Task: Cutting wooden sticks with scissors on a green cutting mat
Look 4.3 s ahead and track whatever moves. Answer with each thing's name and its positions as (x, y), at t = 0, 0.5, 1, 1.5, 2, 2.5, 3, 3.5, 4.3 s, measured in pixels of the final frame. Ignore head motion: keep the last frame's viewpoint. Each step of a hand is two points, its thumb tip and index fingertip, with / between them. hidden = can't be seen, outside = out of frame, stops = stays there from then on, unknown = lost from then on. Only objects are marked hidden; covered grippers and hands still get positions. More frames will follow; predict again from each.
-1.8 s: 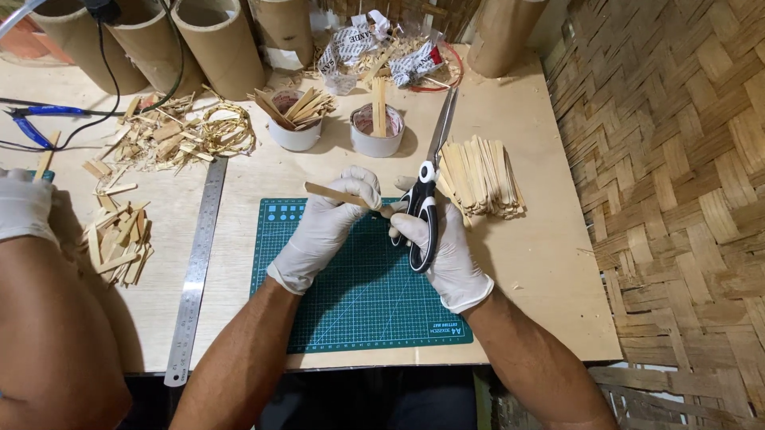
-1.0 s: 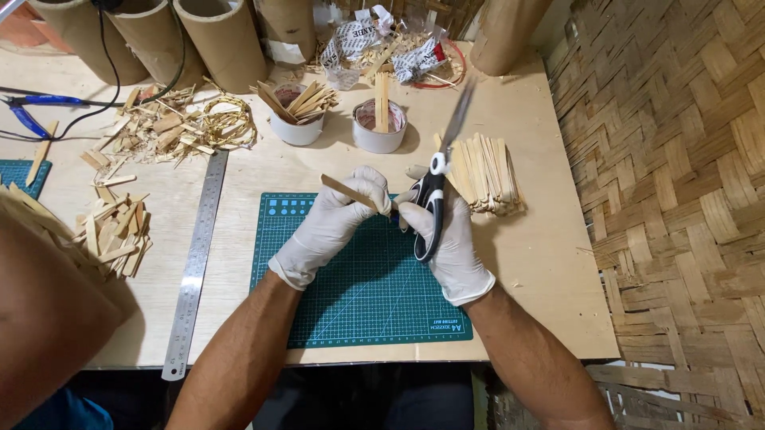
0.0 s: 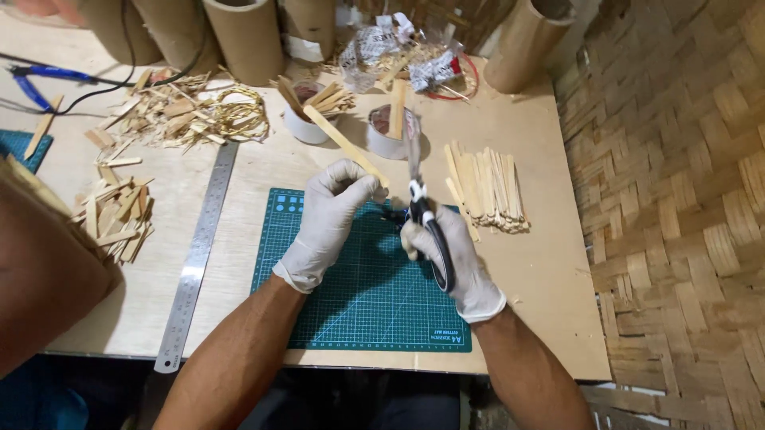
black and white scissors: (420, 202) (399, 214) stops
right hand: (398, 225)/(397, 219) (385, 242)/(380, 221) (384, 242)/(377, 216) (381, 244)/(378, 221) (378, 245)/(380, 213) (372, 241)/(387, 204) (370, 241)/(384, 207) (375, 238)/(388, 210) (374, 234)/(391, 211)

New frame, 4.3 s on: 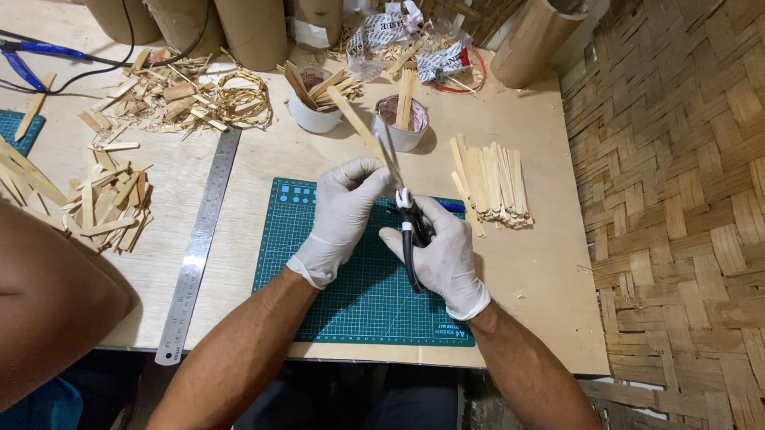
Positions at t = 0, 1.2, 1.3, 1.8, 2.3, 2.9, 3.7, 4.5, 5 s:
black and white scissors: (405, 205) (412, 207) (412, 208) (411, 209) (411, 209) (414, 208) (459, 176) (463, 172) (403, 204)
flat wooden craft stick: (360, 127) (381, 120) (380, 121) (381, 125) (384, 122) (355, 113) (403, 166) (401, 168) (329, 129)
left hand: (397, 171)/(397, 175) (394, 176)/(395, 178) (394, 177)/(396, 181) (394, 181)/(395, 184) (395, 178)/(395, 184) (378, 160)/(380, 158) (421, 202)/(417, 198) (426, 190)/(421, 192) (359, 148)/(357, 157)
right hand: (380, 228)/(397, 204) (403, 240)/(393, 214) (402, 241)/(392, 217) (404, 242)/(392, 225) (403, 244)/(395, 228) (404, 243)/(392, 220) (420, 199)/(441, 172) (425, 201)/(441, 173) (390, 237)/(386, 211)

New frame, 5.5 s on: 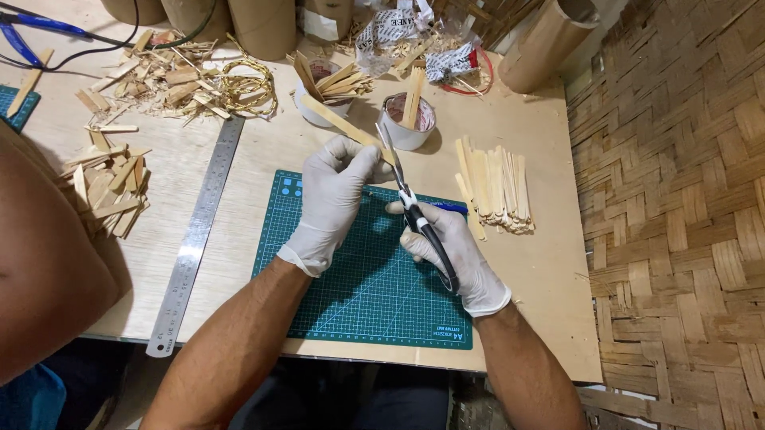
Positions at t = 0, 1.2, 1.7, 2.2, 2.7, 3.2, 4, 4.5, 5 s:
black and white scissors: (410, 204) (412, 205) (412, 205) (438, 191) (467, 195) (461, 204) (416, 218) (407, 221) (408, 221)
flat wooden craft stick: (348, 129) (358, 134) (358, 134) (337, 129) (385, 162) (386, 160) (335, 117) stops
left hand: (381, 152)/(377, 161) (395, 158)/(389, 171) (400, 159)/(393, 171) (367, 147)/(365, 153) (413, 187)/(408, 194) (415, 187)/(410, 196) (355, 142)/(350, 152) (366, 140)/(357, 147) (366, 143)/(353, 149)
right hand: (397, 236)/(390, 208) (386, 235)/(409, 192) (386, 236)/(405, 195) (405, 222)/(415, 203) (422, 204)/(453, 178) (416, 206)/(447, 179) (413, 249)/(401, 233) (406, 258)/(395, 242) (407, 255)/(394, 242)

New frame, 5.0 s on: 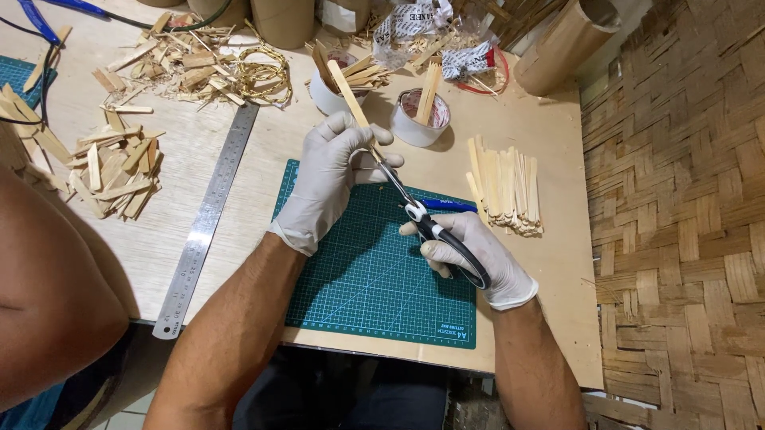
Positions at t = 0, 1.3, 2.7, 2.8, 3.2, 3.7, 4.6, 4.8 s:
black and white scissors: (420, 216) (434, 212) (431, 210) (430, 209) (424, 234) (391, 259) stops
flat wooden craft stick: (354, 109) (380, 98) (394, 110) (398, 111) (304, 92) (326, 109) (390, 164) (391, 168)
left hand: (383, 135)/(369, 140) (399, 147)/(406, 134) (410, 164)/(414, 146) (411, 160)/(415, 143) (345, 109)/(340, 104) (378, 128)/(372, 127) (437, 187)/(433, 175) (433, 187)/(429, 176)
right hand: (418, 250)/(405, 236) (426, 242)/(409, 233) (413, 237)/(407, 229) (410, 237)/(400, 223) (413, 280)/(406, 236) (404, 294)/(394, 246) (430, 193)/(437, 188) (433, 194)/(436, 190)

